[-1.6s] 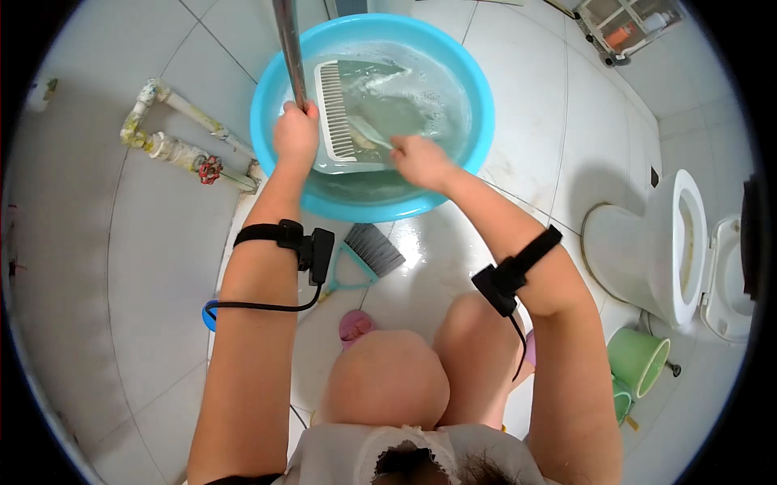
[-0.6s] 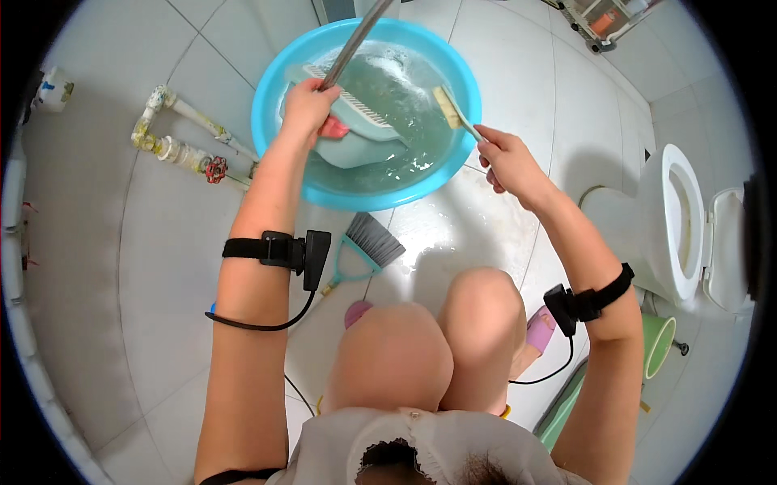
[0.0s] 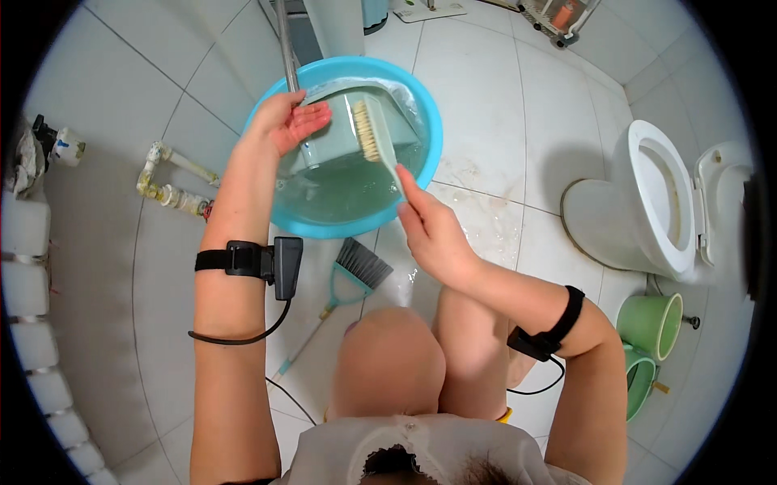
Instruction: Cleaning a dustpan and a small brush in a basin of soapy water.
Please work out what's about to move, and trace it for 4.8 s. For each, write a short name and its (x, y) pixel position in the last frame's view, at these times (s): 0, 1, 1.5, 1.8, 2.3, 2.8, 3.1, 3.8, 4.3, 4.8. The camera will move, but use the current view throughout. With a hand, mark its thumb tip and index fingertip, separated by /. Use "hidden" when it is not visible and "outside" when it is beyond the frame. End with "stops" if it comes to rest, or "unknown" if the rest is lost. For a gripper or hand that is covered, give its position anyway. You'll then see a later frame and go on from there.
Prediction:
pale green long-handled dustpan: (344, 126) (338, 140) (343, 146) (351, 147) (400, 135) (375, 115) (350, 138) (290, 183) (277, 188) (258, 212)
pale green scrub brush: (376, 137) (356, 143) (386, 137) (408, 132) (473, 103) (411, 89) (390, 130) (431, 131) (244, 64) (300, 141)
left hand: (303, 88)/(311, 96) (331, 108)/(303, 118) (363, 120)/(343, 116) (360, 124)/(356, 99) (416, 119)/(391, 90) (406, 128)/(355, 94) (366, 148)/(305, 139) (281, 210)/(284, 190) (270, 217)/(275, 197) (236, 256)/(240, 235)
right hand: (407, 200)/(402, 164) (381, 191)/(379, 159) (426, 183)/(416, 150) (461, 176)/(444, 142) (499, 153)/(491, 125) (438, 123)/(427, 109) (410, 146)/(403, 137) (499, 141)/(476, 123) (313, 5)/(305, 10) (340, 147)/(331, 138)

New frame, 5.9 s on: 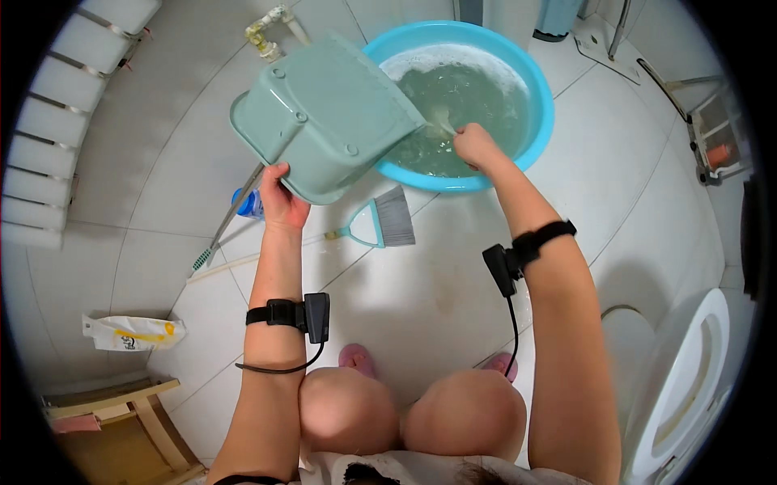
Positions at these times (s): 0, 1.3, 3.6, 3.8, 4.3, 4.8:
pale green long-handled dustpan: (325, 116) (316, 125) (369, 128) (375, 126) (388, 134) (380, 138)
pale green scrub brush: (443, 122) (451, 127) (370, 94) outside (442, 13) (452, 6)
left hand: (284, 158)/(291, 134) (289, 164)/(294, 142) (360, 208)/(349, 164) (364, 221)/(347, 158) (360, 225)/(349, 165) (356, 229)/(356, 185)
right hand: (460, 131)/(459, 128) (474, 141)/(472, 134) (483, 68)/(459, 48) (503, 18)/(486, 3) (525, 29)/(505, 14) (528, 14)/outside

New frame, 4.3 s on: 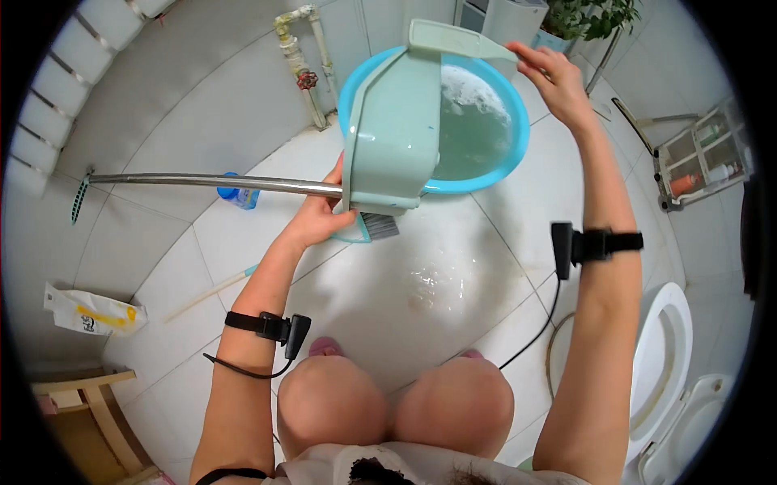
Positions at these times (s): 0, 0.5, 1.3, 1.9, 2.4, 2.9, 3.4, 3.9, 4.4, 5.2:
pale green long-handled dustpan: (391, 133) (379, 134) (269, 208) (267, 213) (260, 210) (258, 226) (247, 246) (246, 244) (241, 235) (241, 235)
pale green scrub brush: (455, 41) (462, 37) (435, 137) (423, 156) (418, 153) (417, 144) (420, 140) (417, 135) (449, 131) (468, 97)
teal broom with grey bristles: (364, 228) (364, 228) (364, 228) (364, 228) (364, 228) (364, 228) (364, 228) (364, 228) (364, 250) (375, 249)
left hand: (353, 212)/(349, 158) (347, 218)/(351, 178) (255, 259)/(248, 202) (256, 253)/(274, 222) (259, 246)/(244, 217) (214, 233)/(208, 232) (194, 234)/(182, 233) (234, 254)/(214, 243) (320, 271)/(324, 254) (326, 281)/(329, 274)
right hand: (517, 63)/(504, 49) (521, 51)/(507, 37) (462, 142)/(461, 137) (450, 164)/(454, 156) (443, 160)/(446, 153) (443, 154)/(447, 149) (446, 152)/(448, 143) (449, 149)/(448, 144) (474, 140)/(471, 129) (488, 139)/(488, 124)

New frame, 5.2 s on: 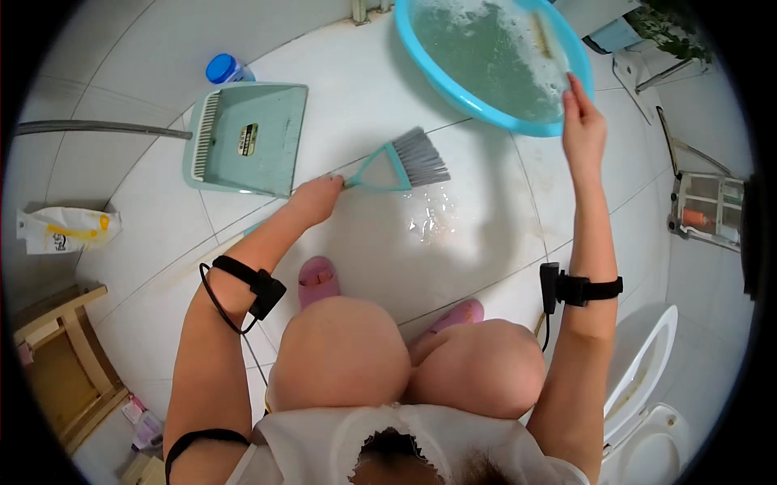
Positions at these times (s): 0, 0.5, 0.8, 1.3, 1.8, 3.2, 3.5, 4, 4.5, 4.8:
pale green scrub brush: (549, 41) (525, 53) (552, 59) (491, 36) (512, 95) (499, 95) (506, 49) hidden hidden outside
teal broom with grey bristles: (395, 166) (400, 72) (517, 31) (553, 44) (526, 48) (532, 29) outside hidden hidden hidden
left hand: (329, 192)/(333, 184) (302, 134)/(309, 113) (440, 47)/(462, 18) (343, 70)/(346, 43) (265, 19)/(269, 20) outside outside unknown
right hand: (558, 91)/(560, 76) (545, 95)/(551, 82) (558, 104)/(561, 95) (506, 69)/(505, 57) (529, 103)/(525, 97) (521, 106)/(519, 101) (558, 101)/(539, 92) unknown

